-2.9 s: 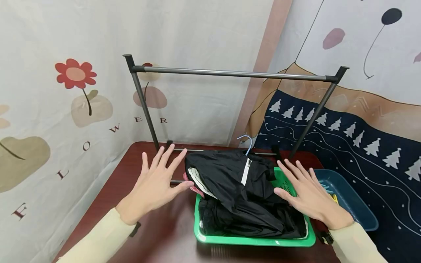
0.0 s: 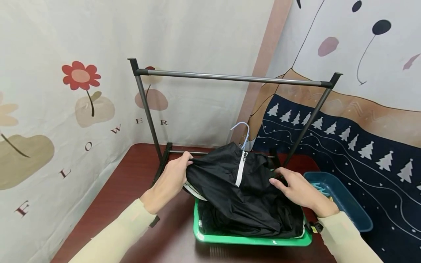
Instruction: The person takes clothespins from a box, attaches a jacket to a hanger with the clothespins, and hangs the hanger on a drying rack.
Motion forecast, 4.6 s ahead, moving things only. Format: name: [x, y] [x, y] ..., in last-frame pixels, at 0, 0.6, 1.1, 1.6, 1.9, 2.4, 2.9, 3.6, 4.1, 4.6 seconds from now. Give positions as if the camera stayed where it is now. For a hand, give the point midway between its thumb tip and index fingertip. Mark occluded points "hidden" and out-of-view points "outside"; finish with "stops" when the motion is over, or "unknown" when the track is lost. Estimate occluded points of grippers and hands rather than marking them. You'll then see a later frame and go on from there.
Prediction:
light blue wire hanger: [245, 143] [241, 139] [244, 136] [242, 137] [239, 139] [238, 138] [236, 139] stops
right hand: [265, 178] [275, 175] [279, 170] [280, 168] [277, 168] [275, 168] [281, 165] [304, 172] [306, 179] [304, 184]

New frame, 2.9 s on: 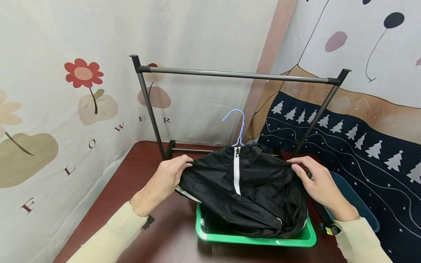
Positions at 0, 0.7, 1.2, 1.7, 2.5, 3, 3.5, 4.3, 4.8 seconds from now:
yellow clothespin: hidden [319, 192] [319, 192] [319, 192] [320, 195] hidden hidden [315, 175] [306, 164]
right hand: [285, 165] [308, 171] [311, 179] [308, 183] [310, 189] unknown

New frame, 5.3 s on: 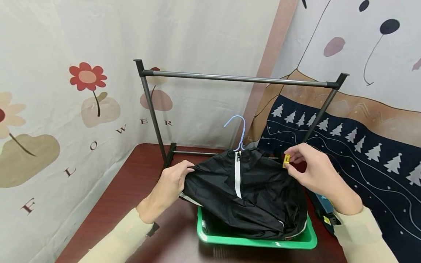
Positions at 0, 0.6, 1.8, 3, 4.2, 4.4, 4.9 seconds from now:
light blue wire hanger: [241, 142] [243, 143] [247, 135] [249, 142] [247, 145] stops
yellow clothespin: [286, 160] [259, 156] [212, 154] [208, 163] [204, 160] stops
right hand: [282, 161] [253, 158] [205, 154] [201, 158] [198, 161] [199, 162] [203, 164]

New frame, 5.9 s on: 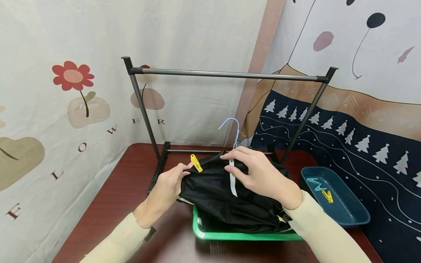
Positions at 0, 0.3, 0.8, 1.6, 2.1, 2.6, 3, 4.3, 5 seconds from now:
right hand: [218, 164] [226, 164] [236, 162] [259, 156] [277, 155] [297, 159] [304, 168] unknown

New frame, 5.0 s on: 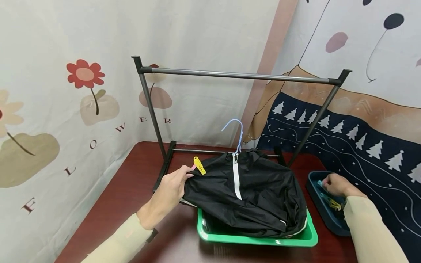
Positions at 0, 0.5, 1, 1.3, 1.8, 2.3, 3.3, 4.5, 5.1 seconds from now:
teal clothespin: hidden [318, 175] [315, 164] [308, 159] [292, 157] [283, 157] [272, 162] stops

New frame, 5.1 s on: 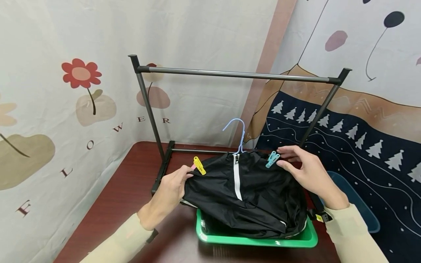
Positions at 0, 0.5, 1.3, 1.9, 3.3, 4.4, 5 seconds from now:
black jacket with white zipper: [243, 194] [243, 194] [243, 194] [243, 195] [246, 191] [250, 184] [250, 183]
light blue wire hanger: [241, 145] [241, 144] [240, 144] [240, 144] [245, 139] [253, 131] [256, 129]
yellow clothespin: [199, 165] [199, 165] [199, 165] [199, 165] [204, 155] [214, 142] [216, 140]
teal clothespin: [272, 159] [272, 159] [272, 159] [272, 159] [280, 156] [288, 152] [290, 152]
left hand: [184, 174] [185, 174] [184, 174] [184, 175] [181, 166] [172, 176] [183, 189]
right hand: [273, 157] [274, 165] [270, 172] [273, 174] [279, 170] [286, 167] [287, 167]

